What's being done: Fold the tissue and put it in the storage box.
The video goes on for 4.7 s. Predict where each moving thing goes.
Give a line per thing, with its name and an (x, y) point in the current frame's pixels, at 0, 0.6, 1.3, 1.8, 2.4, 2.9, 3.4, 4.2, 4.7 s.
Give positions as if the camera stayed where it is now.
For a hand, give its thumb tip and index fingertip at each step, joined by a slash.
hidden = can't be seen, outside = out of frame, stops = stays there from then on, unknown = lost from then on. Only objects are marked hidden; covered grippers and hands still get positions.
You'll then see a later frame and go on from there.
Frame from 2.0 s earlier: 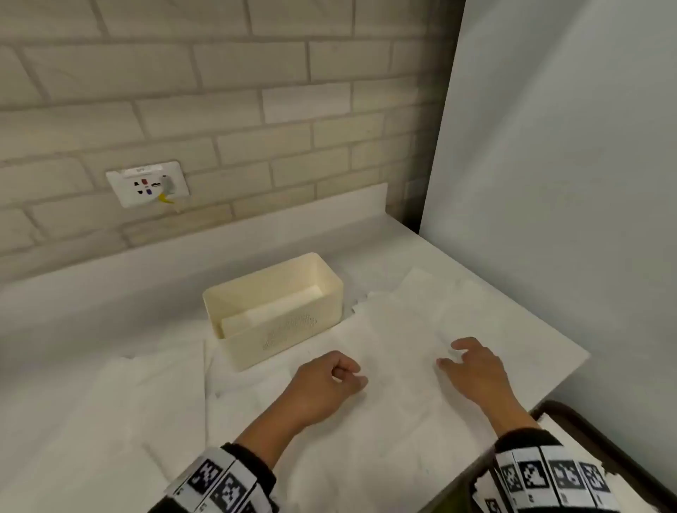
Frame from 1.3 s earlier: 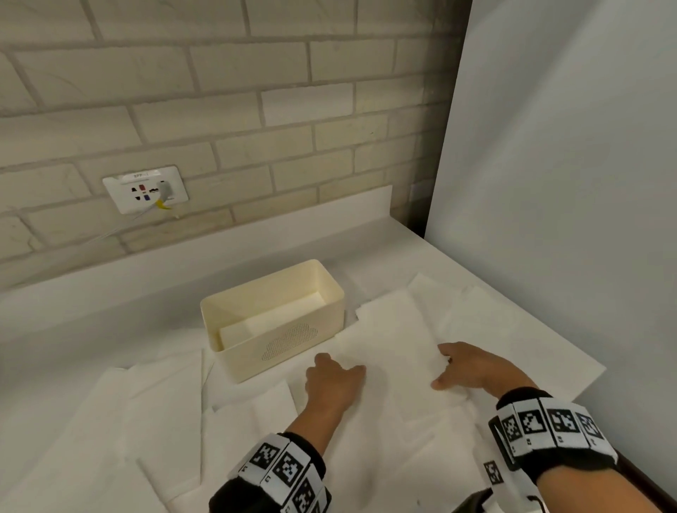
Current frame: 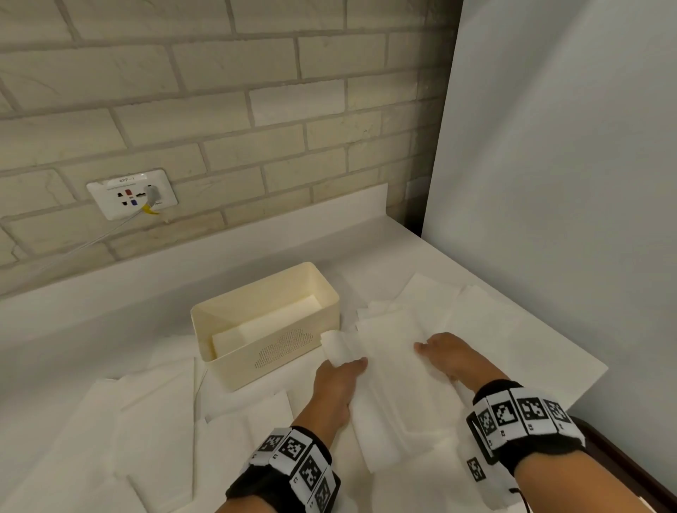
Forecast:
white tissue stack: (394, 383) (393, 394) (391, 397) (389, 395) (393, 372) (404, 355) (410, 336) (403, 351) (399, 347)
left hand: (370, 361)/(358, 361) (379, 357)/(368, 356) (368, 366)/(361, 368) (368, 372)/(371, 378) (370, 347)/(366, 350) (366, 357)/(355, 338) (369, 349)/(359, 328) (381, 352)/(353, 317) (348, 318)/(348, 318)
right hand: (415, 342)/(426, 352) (389, 367)/(397, 350) (430, 368)/(438, 377) (433, 350)/(428, 353) (409, 342)/(412, 364) (456, 355)/(454, 338) (448, 352)/(450, 327) (430, 372)/(438, 340) (420, 372)/(426, 343)

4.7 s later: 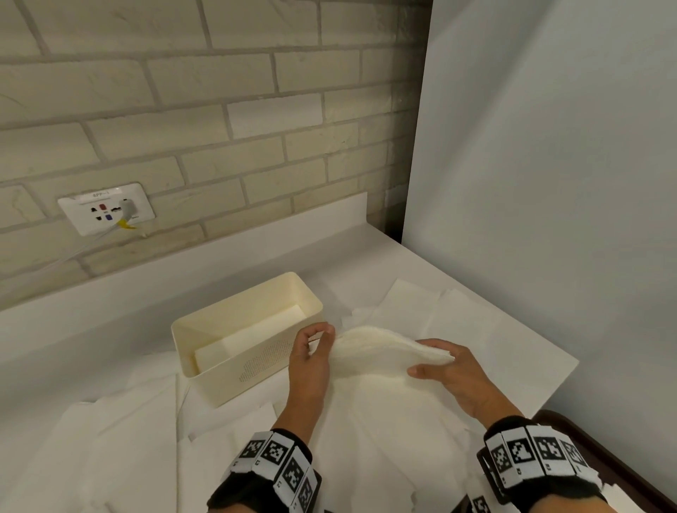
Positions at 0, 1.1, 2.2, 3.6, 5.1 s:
white tissue stack: (383, 352) (368, 324) (261, 338) (246, 342) (246, 342)
white tissue stack: (439, 315) (439, 315) (439, 315) (432, 320) (455, 326)
left hand: (331, 326)/(332, 326) (328, 328)/(318, 312) (215, 342)/(215, 345) (390, 321)/(387, 319) (442, 329)/(434, 309)
right hand: (404, 376)/(409, 347) (403, 319)/(408, 293) (284, 316)/(286, 319) (473, 338)/(487, 341) (485, 319)/(489, 335)

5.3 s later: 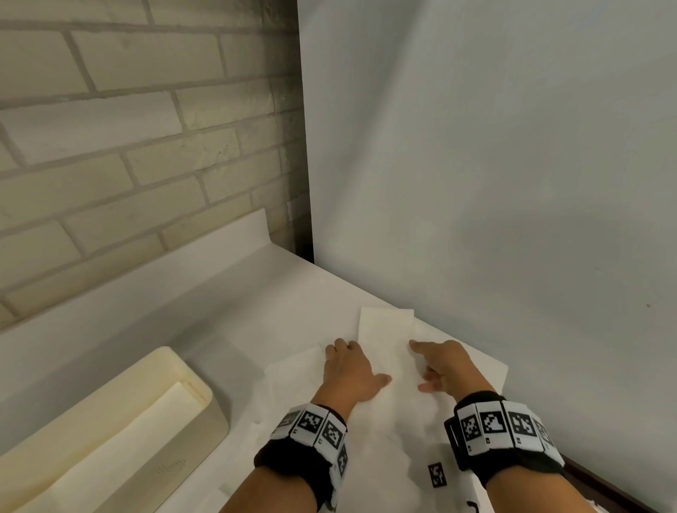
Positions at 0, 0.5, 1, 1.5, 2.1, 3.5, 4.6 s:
white tissue stack: (394, 354) (416, 378) (417, 374) (416, 366) (411, 364) (412, 371) (412, 393)
left hand: (389, 375)/(351, 346) (384, 419)/(391, 355) (378, 358)/(367, 349) (388, 366)/(367, 328) (353, 319)/(356, 326) (371, 363)/(363, 348) (378, 388)/(367, 367)
right hand: (408, 344)/(420, 358) (421, 359)/(453, 350) (441, 366)/(448, 355) (439, 404)/(441, 349) (436, 392)/(444, 357) (433, 399)/(443, 367) (437, 422)/(439, 390)

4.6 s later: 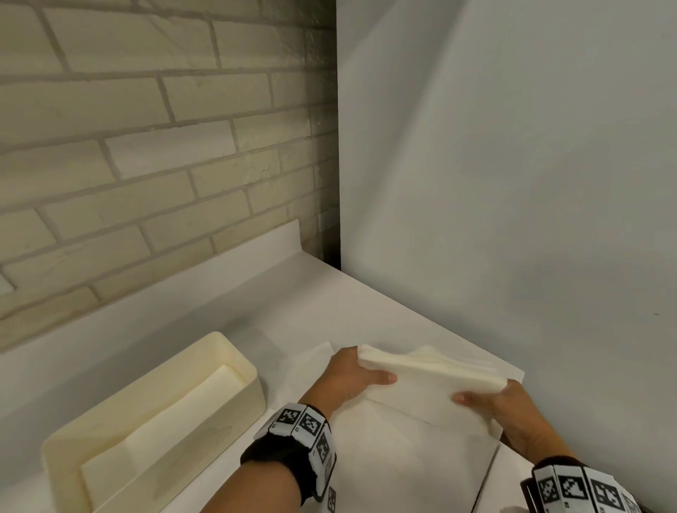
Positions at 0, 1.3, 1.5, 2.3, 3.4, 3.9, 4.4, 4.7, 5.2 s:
white tissue stack: (428, 386) (185, 416) (184, 418) (161, 431) stops
white tissue stack: hidden hidden hidden (364, 435) (382, 413) (378, 400) (381, 391) (385, 400) (393, 397)
left hand: (397, 379)/(388, 360) (115, 457)/(106, 459) (104, 436)/(99, 426) (338, 417)/(297, 387) (333, 373)/(304, 369) (326, 423)/(302, 380) (356, 381)/(327, 371) (349, 410)/(327, 380) (347, 400)/(336, 384)
right hand: (450, 407)/(454, 386) (215, 373)/(210, 372) (211, 362)/(200, 364) (414, 426)/(431, 424) (415, 424)/(435, 406) (425, 403)/(431, 407) (407, 423)/(413, 402) (419, 446)/(419, 415) (414, 442)/(424, 402)

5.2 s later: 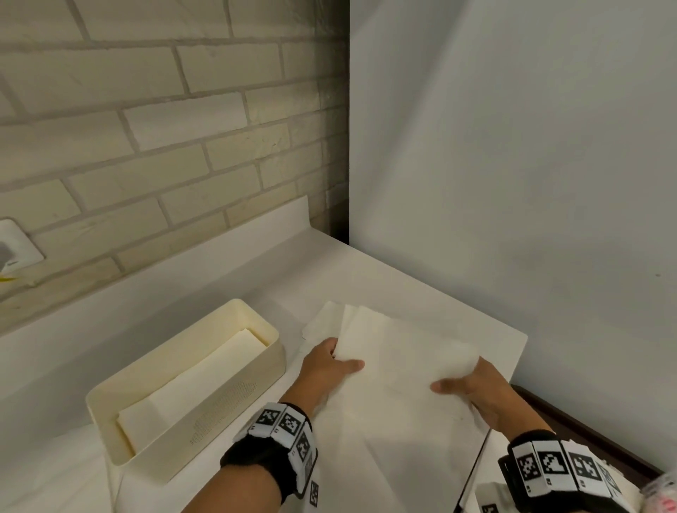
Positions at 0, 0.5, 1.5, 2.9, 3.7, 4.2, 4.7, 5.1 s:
white tissue stack: (406, 356) (416, 363) (406, 360) (394, 366) (399, 360) (388, 372) (389, 377) (306, 314)
left hand: (364, 360)/(352, 346) (377, 375)/(356, 354) (369, 370)/(363, 335) (363, 377)/(342, 330) (363, 373)/(354, 354) (354, 379)/(349, 349) (354, 388)/(345, 369) (258, 321)/(248, 309)
right hand: (427, 395)/(435, 362) (430, 396)/(458, 387) (436, 400)/(441, 334) (419, 375)/(425, 362) (434, 384)/(446, 348) (418, 394)/(417, 360) (424, 399)/(424, 375) (353, 308)/(356, 281)

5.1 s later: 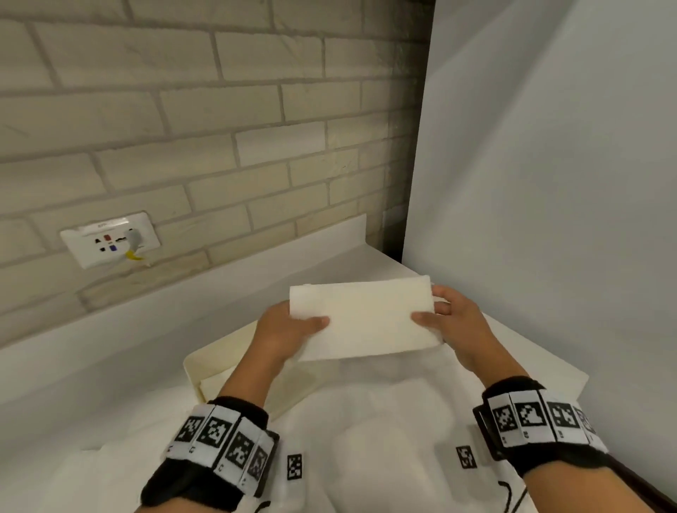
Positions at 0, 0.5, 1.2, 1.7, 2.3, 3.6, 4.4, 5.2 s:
white tissue stack: (365, 318) (266, 358) (248, 373) stops
white tissue stack: (440, 323) (440, 323) (440, 323) (455, 362) (457, 350) (480, 385) (476, 392) (457, 408)
left hand: (327, 318)/(317, 306) (214, 366)/(200, 344) (366, 333)/(351, 314) (421, 412)/(408, 368) (412, 341)/(400, 327) (408, 401)/(405, 361) (415, 390)/(404, 354) (403, 408)/(398, 384)
right hand: (412, 318)/(416, 293) (300, 327)/(291, 328) (383, 315)/(393, 311) (469, 393)/(496, 378) (482, 383)/(495, 393) (487, 433)/(492, 389) (479, 413)/(488, 386) (469, 427)/(478, 407)

